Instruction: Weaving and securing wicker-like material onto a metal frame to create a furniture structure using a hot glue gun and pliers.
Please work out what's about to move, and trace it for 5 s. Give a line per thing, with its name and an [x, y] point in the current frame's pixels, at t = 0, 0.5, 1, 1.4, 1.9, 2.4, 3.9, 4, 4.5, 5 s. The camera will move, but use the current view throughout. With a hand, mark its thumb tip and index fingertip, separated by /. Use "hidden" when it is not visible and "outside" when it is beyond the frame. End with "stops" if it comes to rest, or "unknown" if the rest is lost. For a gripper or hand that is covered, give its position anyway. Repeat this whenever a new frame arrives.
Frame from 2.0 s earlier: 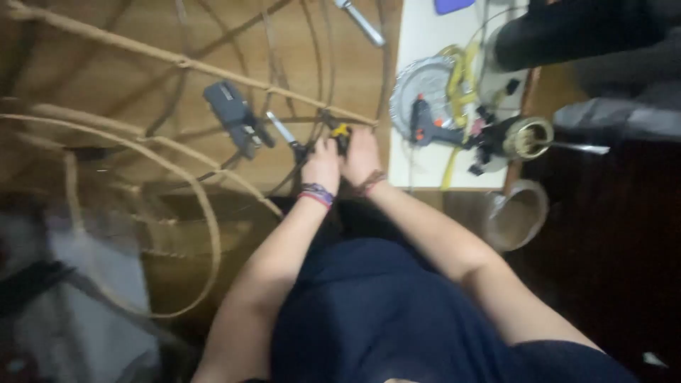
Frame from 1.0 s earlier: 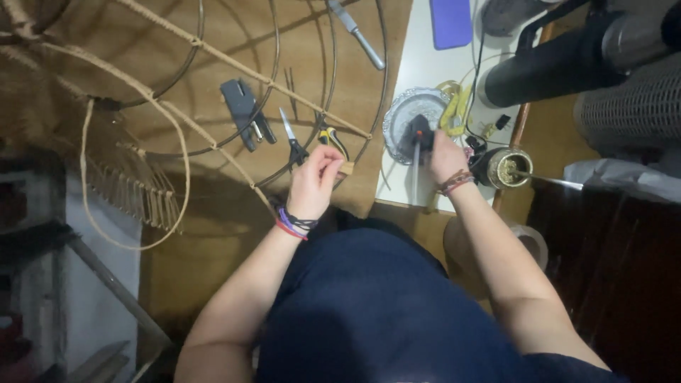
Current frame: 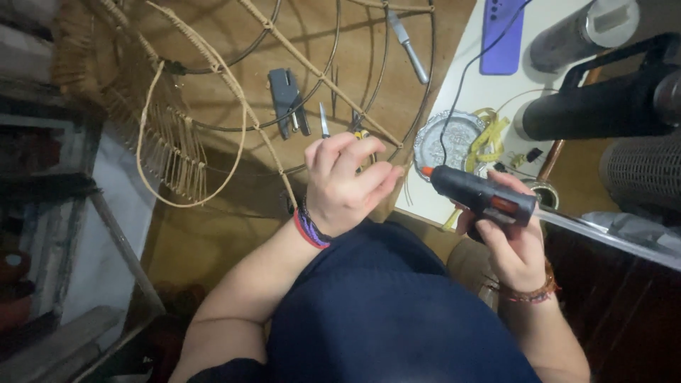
black hot glue gun with orange nozzle: [484, 196] [466, 198] [459, 199] [458, 199] [442, 180] [435, 155] [456, 165] [475, 153] [468, 149] [471, 156]
small brown paper strip: [401, 170] [391, 173] [390, 177] [389, 175] [419, 163] hidden hidden hidden hidden [408, 165]
left hand: [405, 165]/[385, 172] [391, 163]/[371, 178] [389, 165]/[371, 179] [387, 165]/[371, 180] [417, 146]/[399, 164] [377, 165]/[382, 148] [361, 95]/[387, 90] [359, 142]/[372, 106] [403, 162]/[395, 122] [417, 172]/[404, 141]
right hand: [482, 221]/[494, 172] [480, 219]/[486, 174] [470, 216]/[474, 178] [469, 218]/[470, 186] [447, 196]/[442, 173] [445, 173]/[434, 159] [453, 171]/[447, 184] [451, 173]/[454, 179] [417, 171]/[434, 158] [418, 169]/[433, 165]

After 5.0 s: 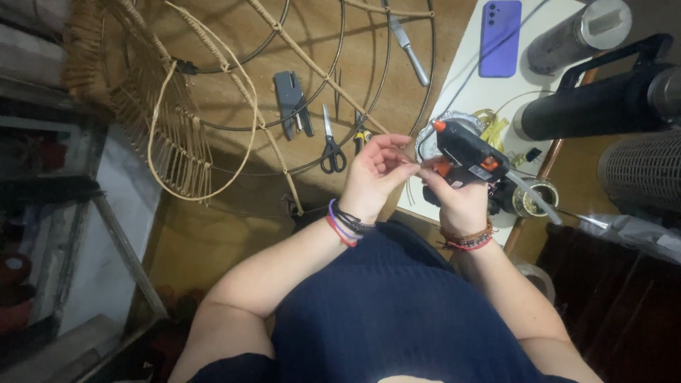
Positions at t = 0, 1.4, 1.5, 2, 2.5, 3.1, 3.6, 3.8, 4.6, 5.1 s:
black hot glue gun with orange nozzle: [471, 152] [444, 182] [442, 181] [440, 182] [442, 175] [442, 184] [441, 183] [435, 189] [441, 194] [421, 186]
small brown paper strip: [411, 162] [376, 163] [376, 163] [377, 163] [379, 167] [377, 168] [376, 168] [376, 165] [379, 166] [372, 162]
left hand: [419, 168]/[406, 138] [378, 156]/[364, 170] [378, 156]/[366, 170] [379, 157]/[367, 168] [379, 158]/[368, 169] [379, 159]/[367, 173] [379, 160]/[367, 177] [381, 159]/[365, 176] [379, 156]/[365, 177] [371, 155]/[363, 170]
right hand: [420, 165]/[434, 161] [451, 193]/[453, 173] [447, 191]/[451, 174] [444, 190]/[449, 178] [445, 182]/[451, 171] [438, 193]/[459, 179] [441, 199]/[445, 185] [430, 202]/[451, 183] [435, 204]/[460, 187] [417, 194]/[434, 173]

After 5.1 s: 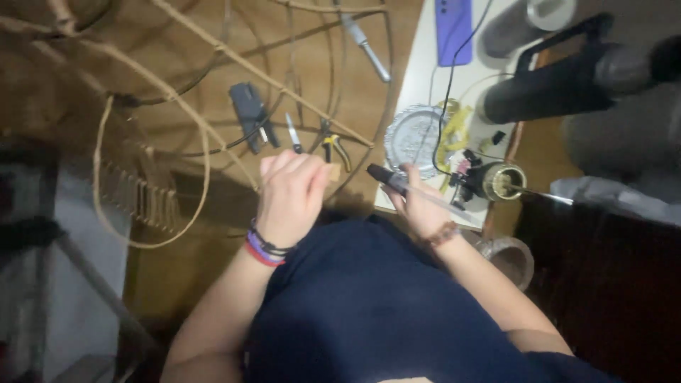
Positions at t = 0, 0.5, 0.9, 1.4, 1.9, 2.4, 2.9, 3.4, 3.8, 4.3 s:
black hot glue gun with orange nozzle: [392, 181] [424, 145] [409, 138] stops
small brown paper strip: [333, 171] [296, 190] [8, 202] outside [21, 151] [53, 148] [62, 143] hidden hidden hidden
long tan wicker-like cord: [167, 240] [167, 240] [126, 239] [4, 250] [20, 238] [27, 220] [42, 208] [60, 202] [78, 201] [69, 202]
left hand: [330, 164]/[326, 180] [287, 189]/[294, 189] [14, 205]/outside outside [16, 152]/[22, 151] [41, 152]/[58, 154] [59, 149]/[69, 146] [79, 155]/[82, 149] [76, 153]/[102, 150] [104, 156]/[120, 153]
right hand: [389, 190]/[402, 166] [428, 157]/[439, 143] [230, 156]/[227, 159] [156, 150]/[161, 163] [163, 170]/[164, 178] [152, 178]/[157, 180] [148, 181]/[153, 181] [152, 180]/[156, 185] [163, 178]/[167, 183] [160, 176]/[163, 182]

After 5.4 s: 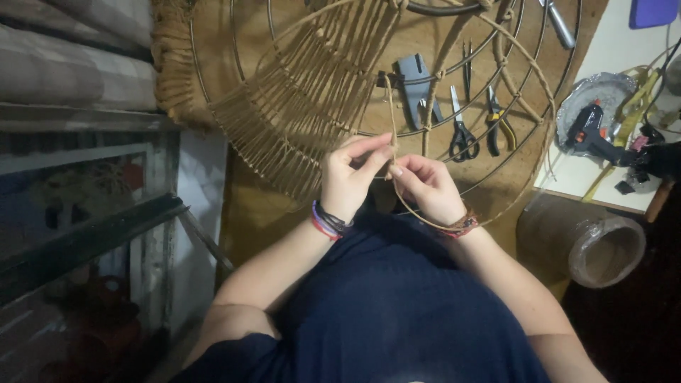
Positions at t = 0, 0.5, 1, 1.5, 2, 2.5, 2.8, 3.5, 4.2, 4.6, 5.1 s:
small brown paper strip: [394, 141] [408, 139] [395, 129] [403, 124] [409, 126] [408, 123] [404, 123] [404, 126] [434, 127] [452, 127] [452, 127]
black-handled scissors: [460, 130] [460, 130] [460, 130] [465, 133] [477, 189] [416, 162] [411, 159] [421, 158] [458, 120] [453, 128] [461, 140]
long tan wicker-like cord: [473, 227] [476, 228] [456, 211] [470, 205] [478, 210] [483, 212] [480, 212] [476, 205] [469, 180] [470, 211] [470, 211]
left hand: [392, 151]/[389, 137] [400, 153]/[388, 132] [381, 150]/[370, 128] [398, 146]/[387, 123] [408, 145]/[395, 124] [411, 145]/[399, 123] [409, 145]/[398, 124] [408, 146]/[398, 126] [404, 145]/[392, 125] [490, 194]/[469, 139] [552, 173]/[556, 161]
right hand: [392, 168]/[389, 176] [393, 167]/[389, 180] [456, 150]/[466, 148] [464, 153]/[473, 144] [474, 211]/[483, 180] [399, 192]/[410, 165] [394, 190]/[408, 164] [400, 191]/[411, 172] [461, 142]/[460, 138] [449, 168]/[454, 139] [581, 144]/[585, 125]

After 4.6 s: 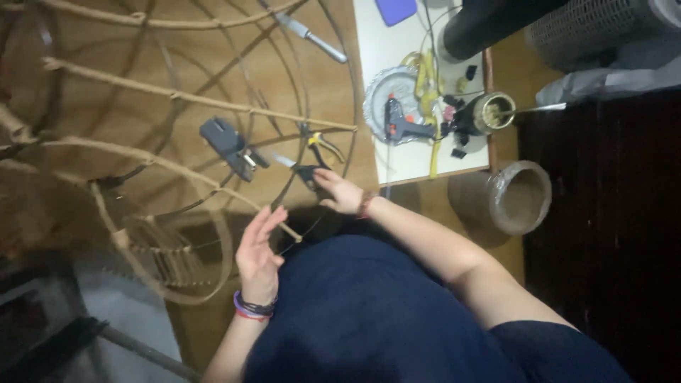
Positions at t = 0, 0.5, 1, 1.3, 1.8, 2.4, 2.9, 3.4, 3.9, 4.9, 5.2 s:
black hot glue gun with orange nozzle: [397, 121] [404, 127] [410, 113] [429, 100] [248, 211] [176, 248] [172, 254] [174, 249] stops
small brown paper strip: [120, 238] [120, 238] [120, 238] [120, 238] [80, 276] [68, 289] [47, 298] [51, 294] [53, 293] stops
black-handled scissors: [302, 171] [209, 199] stops
long tan wicker-like cord: [202, 299] [202, 299] [202, 299] [202, 299] [205, 307] [161, 320] [147, 330] [151, 326] stops
left hand: [284, 261]/[267, 205] [366, 195]/[366, 183] [365, 200]/[367, 189] [275, 242]/[277, 229] [155, 255]/[147, 232] [158, 274]/[141, 248] [144, 281]/[130, 258] [150, 278]/[131, 255] [147, 275]/[135, 251] stops
right hand: [323, 204]/[315, 177] [419, 135]/[411, 120] [420, 128]/[422, 116] [441, 120]/[449, 103] [284, 243]/[266, 191] [212, 254]/[207, 230] [202, 259]/[206, 235] [208, 255]/[208, 234] [202, 249]/[210, 217] stops

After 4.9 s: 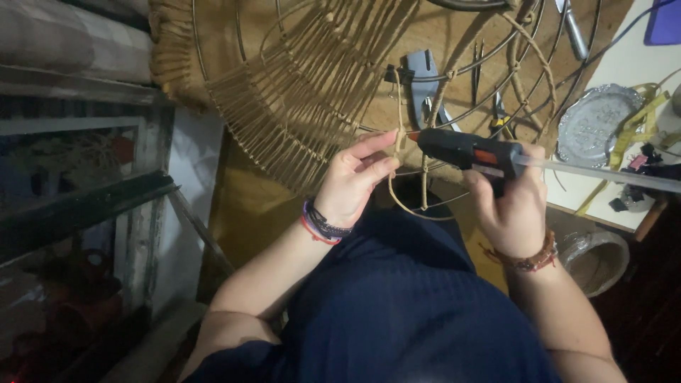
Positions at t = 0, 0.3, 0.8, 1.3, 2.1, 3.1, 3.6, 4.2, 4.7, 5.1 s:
black hot glue gun with orange nozzle: [470, 153] [469, 158] [468, 160] [473, 161] [466, 155] [461, 158] [462, 160] [480, 153] [609, 167] [560, 143]
small brown paper strip: [400, 139] [400, 139] [399, 137] [396, 138] [395, 136] [395, 136] [395, 138] [405, 136] [443, 117] [469, 123]
long tan wicker-like cord: [431, 218] [430, 219] [431, 219] [431, 219] [433, 213] [432, 216] [433, 215] [442, 213] [468, 189] [480, 182]
left hand: [398, 163]/[396, 133] [397, 163]/[395, 134] [398, 161]/[395, 132] [396, 158]/[374, 110] [398, 154]/[367, 100] [399, 156]/[369, 102] [397, 157]/[369, 104] [400, 156]/[375, 109] [394, 139]/[373, 107] [408, 137]/[388, 108]
right hand: [474, 168]/[508, 147] [467, 173]/[505, 149] [464, 177]/[502, 155] [469, 185]/[501, 153] [465, 177]/[495, 152] [457, 176]/[493, 149] [459, 181]/[496, 154] [477, 173]/[515, 145] [597, 177]/[633, 174] [560, 169]/[565, 146]

